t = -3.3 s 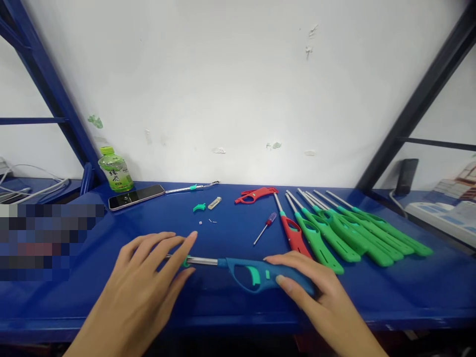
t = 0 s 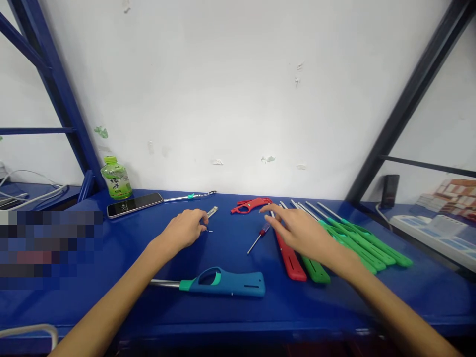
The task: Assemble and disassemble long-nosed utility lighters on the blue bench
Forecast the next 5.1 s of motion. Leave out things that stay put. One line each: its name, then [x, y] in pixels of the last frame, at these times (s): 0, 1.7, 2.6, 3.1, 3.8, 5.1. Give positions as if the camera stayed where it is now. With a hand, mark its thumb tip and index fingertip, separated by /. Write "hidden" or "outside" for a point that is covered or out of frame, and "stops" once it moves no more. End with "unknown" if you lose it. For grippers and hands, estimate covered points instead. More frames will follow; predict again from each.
blue long-nosed lighter: [219, 284] [219, 284] [219, 284] [219, 284] [198, 285] [195, 285]
small screwdriver with purple-red handle: [260, 237] [253, 220] [256, 218] [256, 220] [285, 255] [279, 249]
tiny silver screw: hidden hidden [231, 241] [233, 244] [267, 278] hidden
right hand: [267, 218]/[259, 214] [251, 216]/[253, 215] [258, 209]/[262, 207] [256, 212]/[261, 206] [284, 244]/[277, 241] [252, 241]/[289, 252]

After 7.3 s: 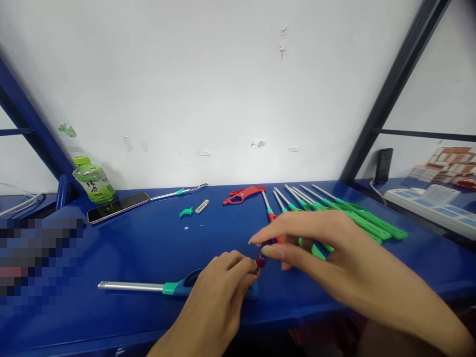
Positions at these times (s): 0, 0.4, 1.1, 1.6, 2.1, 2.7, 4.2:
small screwdriver with purple-red handle: [261, 260] [265, 254] [266, 262] [267, 260] [268, 257] [266, 248] [262, 253]
right hand: [260, 248]/[255, 249] [254, 252]/[260, 242] [259, 250]/[265, 252] [255, 246]/[277, 252] [258, 244]/[272, 253] [251, 250]/[274, 258] [246, 258]/[260, 256]

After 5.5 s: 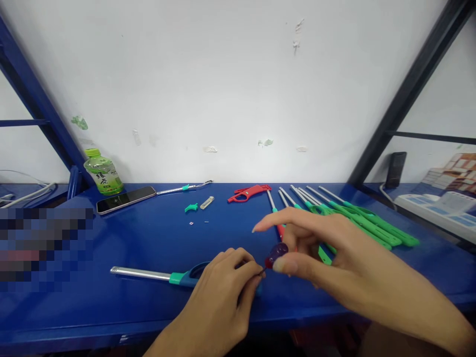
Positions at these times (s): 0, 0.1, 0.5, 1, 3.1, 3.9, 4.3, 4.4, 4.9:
blue long-nosed lighter: [192, 277] [192, 276] [192, 277] [192, 276] [278, 264] [266, 238] stops
small screwdriver with purple-red handle: [272, 260] [270, 260] [280, 248] [270, 263] [339, 220] [363, 219] [366, 218] [361, 216] [275, 223]
red lighter shell half: [248, 194] [248, 194] [248, 194] [248, 194] [248, 194] [254, 192] [254, 191] [253, 191] [244, 186]
left hand: [255, 274]/[267, 283] [256, 274]/[267, 283] [255, 275]/[271, 278] [254, 274]/[267, 283] [290, 317]/[297, 316] [240, 203]/[238, 193] [240, 207]/[239, 197] [239, 207]/[237, 198] [234, 200]/[231, 192]
right hand: [264, 257]/[264, 248] [268, 250]/[271, 263] [253, 253]/[292, 259] [260, 250]/[276, 257] [343, 180]/[358, 212] [359, 169]/[361, 203] [355, 168]/[354, 205] [357, 165]/[350, 201] [274, 209]/[281, 218]

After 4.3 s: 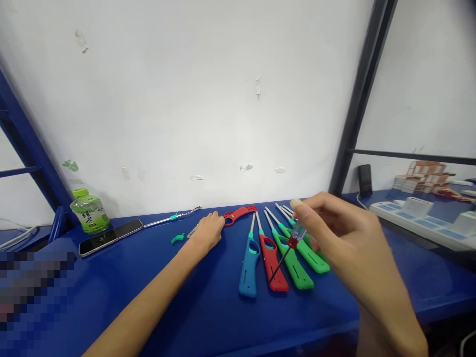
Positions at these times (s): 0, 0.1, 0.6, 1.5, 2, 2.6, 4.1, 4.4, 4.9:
small screwdriver with purple-red handle: [291, 245] [289, 243] [244, 250] [221, 263] stops
red lighter shell half: [239, 215] [238, 215] [229, 211] [171, 298] [178, 290] stops
red lighter shell half: [241, 212] [241, 212] [241, 212] [236, 212] [232, 211] [187, 335] [213, 340] [214, 338] [214, 335]
metal nozzle tube with green collar and wires: [173, 217] [173, 217] [173, 217] [173, 217] [173, 217] [173, 217] [139, 353] [143, 354] [145, 341]
left hand: [228, 232]/[226, 222] [226, 232]/[225, 222] [221, 226]/[218, 217] [146, 296]/[131, 330] [156, 254]/[162, 261] [173, 239]/[170, 233] outside/[127, 344] outside/[140, 345] [119, 356]/[142, 335]
right hand: [289, 202]/[299, 229] [290, 199]/[297, 226] [246, 236]/[254, 243] [237, 220]/[236, 211] [232, 220]/[230, 211] [177, 346]/[189, 318] outside/[206, 349] [212, 354]/[213, 335] [207, 352]/[210, 343]

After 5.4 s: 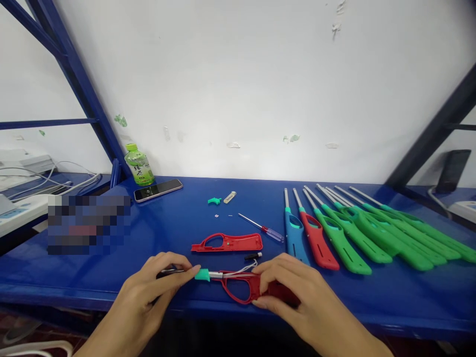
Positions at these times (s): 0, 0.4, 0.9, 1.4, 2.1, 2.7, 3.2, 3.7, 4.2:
left hand: [184, 277]/[203, 270] [171, 275]/[203, 272] [170, 277]/[206, 272] [206, 275]/[214, 265] [194, 276]/[209, 275] [204, 275]/[215, 272] [204, 278]/[215, 277] stops
right hand: [255, 300]/[262, 300] [255, 301]/[261, 299] [255, 302]/[260, 300] [256, 301]/[260, 299] [256, 300]/[261, 299] [257, 300]/[261, 300] [257, 298]/[262, 300] [256, 299]/[262, 299] [267, 272]/[251, 249]

